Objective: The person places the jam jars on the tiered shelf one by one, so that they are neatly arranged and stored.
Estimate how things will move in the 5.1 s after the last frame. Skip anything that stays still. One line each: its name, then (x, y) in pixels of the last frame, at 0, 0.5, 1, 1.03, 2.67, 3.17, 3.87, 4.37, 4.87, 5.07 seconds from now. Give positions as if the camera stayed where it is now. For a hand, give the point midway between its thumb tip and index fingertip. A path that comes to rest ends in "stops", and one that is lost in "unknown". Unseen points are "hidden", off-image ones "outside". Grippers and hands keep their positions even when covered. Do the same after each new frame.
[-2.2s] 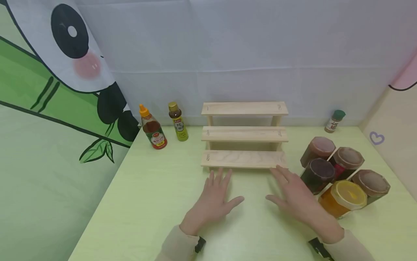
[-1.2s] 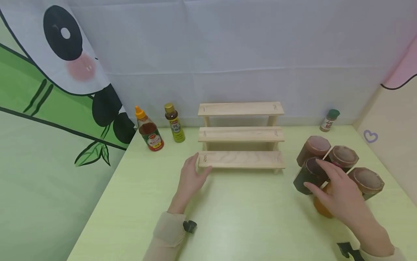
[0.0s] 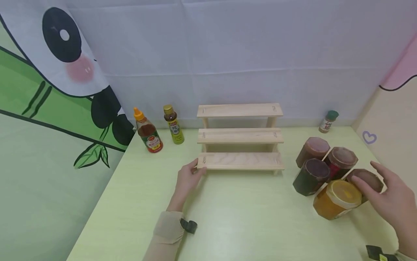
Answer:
dark brown jam jar with red label: (362, 184) (362, 184) (362, 184) (362, 184) (362, 184) (361, 184) (370, 181) (380, 174) (386, 166) (387, 162)
right hand: (356, 170) (363, 175) (363, 181) (362, 181) (347, 191) (349, 192) (358, 188) (371, 174) (379, 167) (379, 163)

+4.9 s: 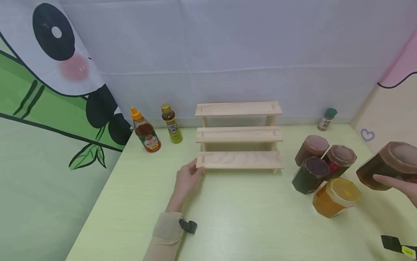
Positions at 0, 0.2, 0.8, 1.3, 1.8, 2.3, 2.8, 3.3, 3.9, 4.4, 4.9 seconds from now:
dark brown jam jar with red label: (389, 166) (389, 162) (371, 154) (341, 151) (310, 146) (280, 142) (257, 135) (240, 127) (226, 123) (219, 122) (216, 122)
right hand: (379, 165) (379, 162) (356, 155) (329, 151) (298, 149) (269, 144) (247, 137) (231, 129) (217, 126) (211, 125) (208, 124)

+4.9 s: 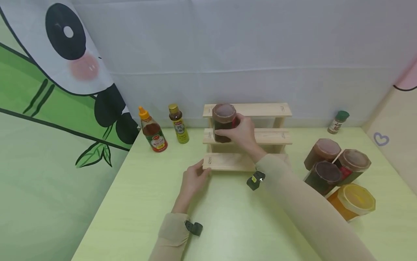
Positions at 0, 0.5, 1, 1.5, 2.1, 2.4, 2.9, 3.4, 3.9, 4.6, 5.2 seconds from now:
orange jam jar with yellow lid: (351, 202) (351, 202) (351, 202) (351, 202) (351, 202) (351, 202) (351, 202) (351, 202) (351, 202) (351, 202) (356, 208)
right hand: (216, 125) (215, 124) (220, 129) (234, 141) (247, 156) (256, 165) (278, 174) (311, 176) (346, 181) (344, 191) (341, 198)

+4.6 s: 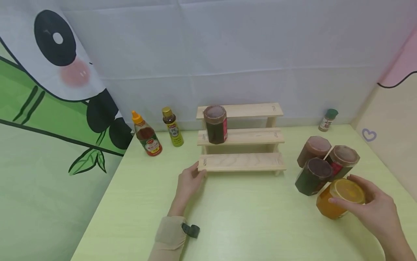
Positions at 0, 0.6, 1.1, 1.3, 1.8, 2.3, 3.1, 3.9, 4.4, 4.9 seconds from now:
orange jam jar with yellow lid: (339, 199) (340, 200) (340, 199) (341, 200) (342, 199) (344, 199) (340, 199) (311, 174) (291, 149) (280, 136)
right hand: (335, 186) (333, 194) (330, 197) (330, 197) (330, 198) (333, 198) (327, 196) (301, 172) (282, 146) (269, 132)

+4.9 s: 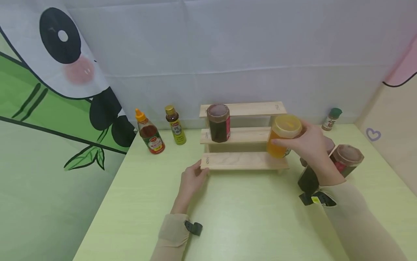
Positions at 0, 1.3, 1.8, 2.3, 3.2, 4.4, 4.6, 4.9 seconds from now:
orange jam jar with yellow lid: (284, 136) (267, 121) stops
right hand: (272, 131) (256, 117) (257, 116) (258, 116) (258, 118) (285, 135) (291, 140) (296, 150)

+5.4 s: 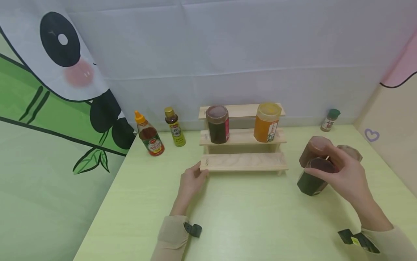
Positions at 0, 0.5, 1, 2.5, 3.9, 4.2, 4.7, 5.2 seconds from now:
dark purple jam jar: (315, 177) (315, 177) (316, 177) (316, 177) (288, 163) (272, 160) (249, 158) (232, 156)
right hand: (306, 158) (312, 164) (312, 170) (307, 180) (279, 165) (263, 162) (241, 159) (224, 157)

